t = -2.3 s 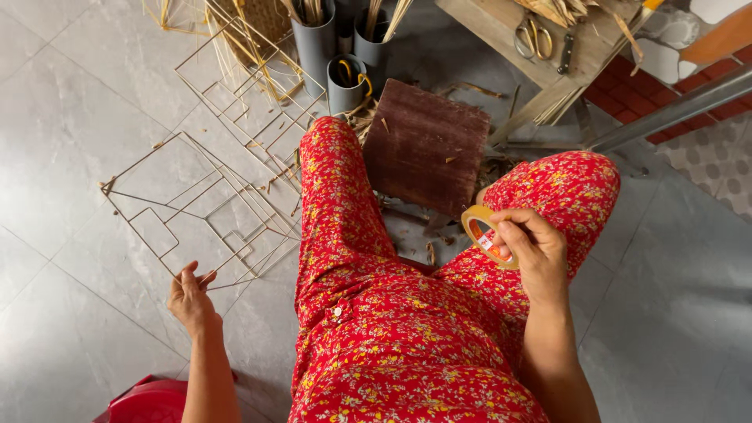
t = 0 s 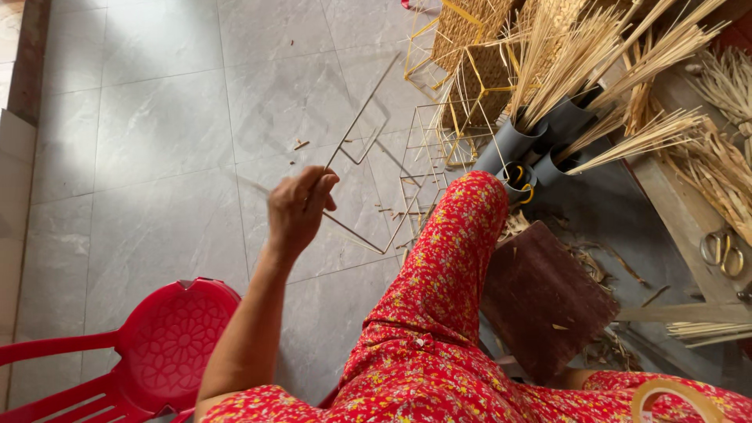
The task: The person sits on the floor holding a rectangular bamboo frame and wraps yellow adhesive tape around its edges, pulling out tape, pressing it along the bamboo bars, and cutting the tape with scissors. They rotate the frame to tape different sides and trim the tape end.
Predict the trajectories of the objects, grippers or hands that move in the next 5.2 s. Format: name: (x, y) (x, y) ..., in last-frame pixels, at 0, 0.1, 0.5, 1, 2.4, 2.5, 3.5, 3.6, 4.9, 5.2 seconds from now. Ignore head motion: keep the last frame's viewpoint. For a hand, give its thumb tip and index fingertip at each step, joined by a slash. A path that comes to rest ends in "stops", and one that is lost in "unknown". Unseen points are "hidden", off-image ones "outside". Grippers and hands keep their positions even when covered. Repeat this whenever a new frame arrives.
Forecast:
rectangular box-shaped frame: (370, 165) (340, 133) (649, 290) (604, 305) (623, 299) stops
yellow tape roll: hidden (682, 410) outside outside (649, 364) (632, 364) (629, 391) (618, 390) (636, 380) (641, 395)
left hand: (331, 176)/(333, 181) (347, 193)/(342, 196) (511, 294)/(516, 271) (518, 283)/(532, 272) (590, 352)/(587, 335) (581, 347)/(578, 332) (528, 292)/(529, 275) (526, 294)/(537, 280) (521, 286)/(519, 288) (532, 281)/(522, 282)

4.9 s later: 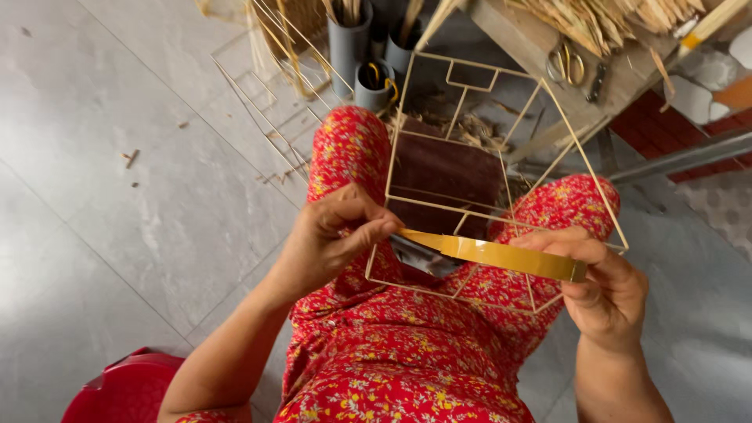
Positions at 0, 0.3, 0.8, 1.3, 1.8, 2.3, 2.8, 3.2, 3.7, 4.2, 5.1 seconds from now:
yellow tape roll: (517, 258) (525, 268) (540, 231) (543, 231) (539, 243) (541, 245) (541, 269) (511, 277) (495, 248) (532, 256) (568, 263)
left hand: (389, 228)/(391, 227) (394, 220)/(389, 222) (397, 219)/(401, 217) (416, 228)/(433, 223) (407, 228)/(423, 229) (408, 244)/(411, 229) (402, 231)/(397, 229) (392, 227)/(388, 220) (384, 195)/(381, 188) (399, 201)/(411, 212) (397, 211)/(388, 198)
right hand: (571, 286)/(552, 255) (585, 287)/(555, 258) (589, 268)/(572, 241) (598, 251)/(590, 230) (623, 301)/(597, 244) (595, 297)/(601, 248) (593, 308)/(599, 264) (576, 335)/(559, 281) (556, 298)/(545, 249) (633, 302)/(580, 258) (612, 309)/(617, 294)

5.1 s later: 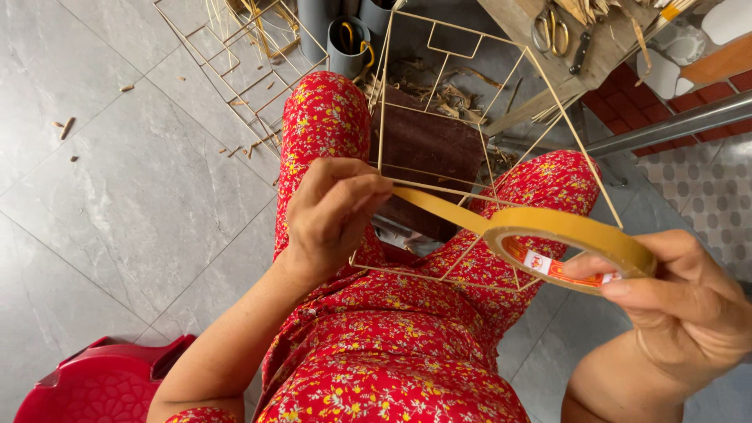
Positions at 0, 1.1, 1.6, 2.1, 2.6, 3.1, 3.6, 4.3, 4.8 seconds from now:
rectangular box-shaped frame: (475, 157) (472, 160) (472, 158) (472, 158) (473, 159) (479, 162) (481, 165) (495, 165) (484, 160)
yellow tape roll: (569, 250) (536, 283) (545, 267) (543, 264) (548, 241) (675, 266) (647, 247) (538, 227) (583, 221)
left hand: (387, 194)/(378, 181) (357, 187)/(354, 181) (369, 166)/(362, 166) (353, 159)/(346, 158) (371, 178)/(391, 188) (341, 177)/(362, 181) (332, 168)/(358, 173) (409, 180)/(424, 161) (428, 197)/(467, 160)
right hand: (613, 298)/(620, 283) (581, 324)/(595, 279) (598, 304)/(603, 262) (595, 300)/(605, 257) (599, 278)/(610, 236) (717, 300)/(720, 263) (647, 254)/(664, 244) (547, 224)/(558, 207) (474, 198)/(478, 172)

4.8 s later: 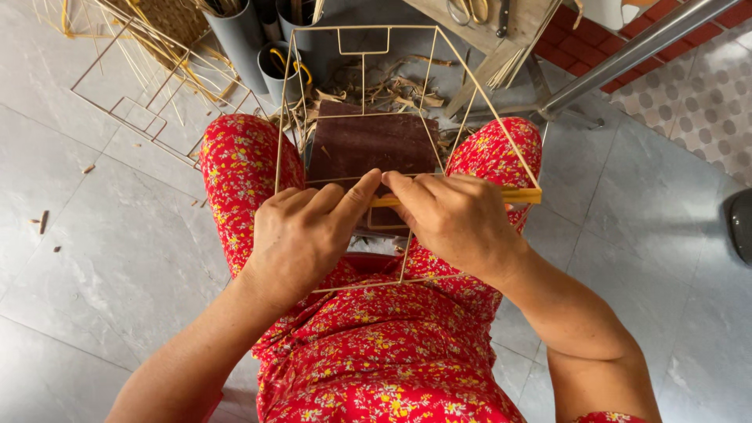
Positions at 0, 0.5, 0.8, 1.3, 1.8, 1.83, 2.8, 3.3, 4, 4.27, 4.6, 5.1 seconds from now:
rectangular box-shaped frame: (394, 162) (392, 164) (396, 161) (407, 159) (390, 163) (389, 163) (421, 141) (394, 140) (387, 131) (386, 137) stops
yellow tape roll: (508, 196) (508, 196) (508, 196) (508, 196) (467, 181) (464, 180) (384, 149) (320, 153) (461, 131) (635, 78) (595, 86) (567, 91)
left hand: (352, 211)/(375, 167) (340, 213)/(341, 194) (416, 212)/(434, 178) (464, 209)/(482, 182) (502, 212)/(506, 188) (503, 210)/(505, 189) (297, 141)/(291, 130) (259, 164)/(262, 148) (258, 159)/(256, 154) (248, 157)/(246, 153) (243, 160)/(244, 154) (239, 155)/(244, 157)
right hand: (401, 200)/(392, 174) (457, 210)/(453, 168) (453, 194)/(448, 158) (536, 224)/(535, 161) (480, 192)/(484, 181) (482, 191)/(487, 182) (402, 138)/(428, 136) (355, 157)/(355, 137) (483, 202)/(480, 155) (600, 123)/(620, 96) (580, 103)/(587, 99) (570, 100)/(573, 102)

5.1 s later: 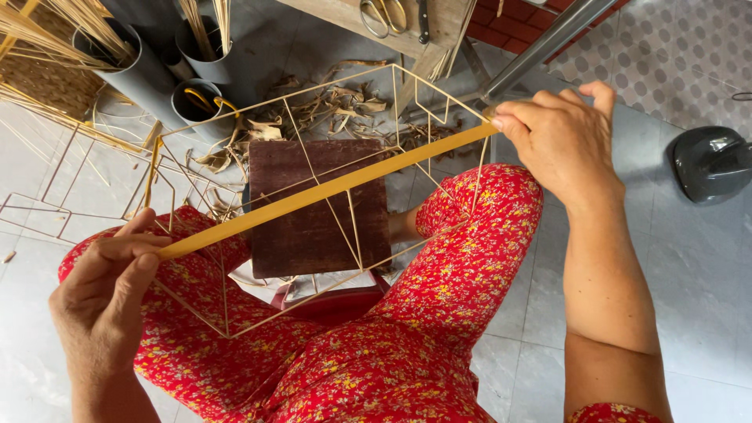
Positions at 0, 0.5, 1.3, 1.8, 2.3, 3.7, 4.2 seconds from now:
rectangular box-shaped frame: (320, 194) (316, 196) (319, 193) (318, 195) (314, 192) (355, 235) (353, 303)
yellow tape roll: (495, 114) (497, 118) (502, 126) (502, 126) (502, 126) (592, 209) (379, 384)
left hand: (149, 255)/(156, 255) (147, 253)/(141, 239) (227, 223)/(226, 217) (265, 218)/(253, 211) (281, 208)/(282, 193) (563, 240)/(519, 223) (310, 365)/(299, 350)
right hand: (501, 116)/(505, 115) (490, 113)/(496, 105) (266, 207)/(266, 210) (282, 214)/(277, 199) (368, 177)/(365, 165) (572, 210)/(566, 182) (407, 342)/(427, 296)

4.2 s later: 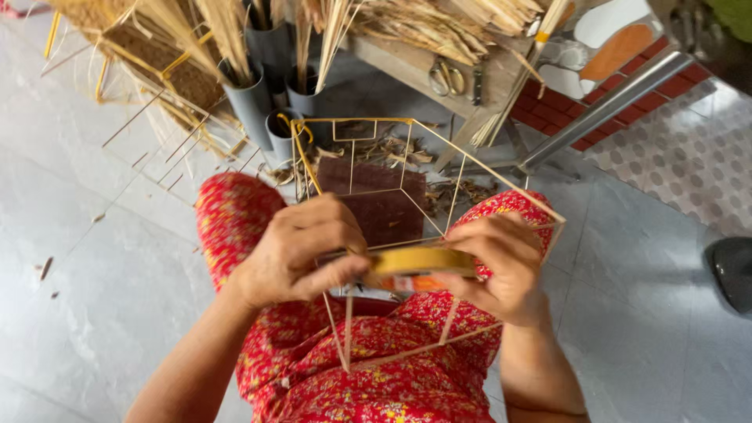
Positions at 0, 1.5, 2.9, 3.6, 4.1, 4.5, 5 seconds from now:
rectangular box-shaped frame: (405, 229) (373, 223) (369, 221) (385, 220) (379, 218) (357, 226) (354, 238)
yellow tape roll: (421, 268) (540, 228) (504, 237) (504, 237) (513, 235) (491, 258) (396, 254)
left hand: (366, 266)/(358, 258) (268, 274)/(268, 276) (354, 266)/(329, 272) (375, 269)/(381, 231) (490, 245)/(489, 222) (478, 284)/(471, 265) (370, 308)/(341, 282)
right hand: (436, 282)/(456, 257) (526, 249)/(546, 234) (400, 265)/(404, 256) (514, 256)/(515, 207) (504, 251)/(499, 239) (485, 241)/(490, 234) (408, 242)/(420, 228)

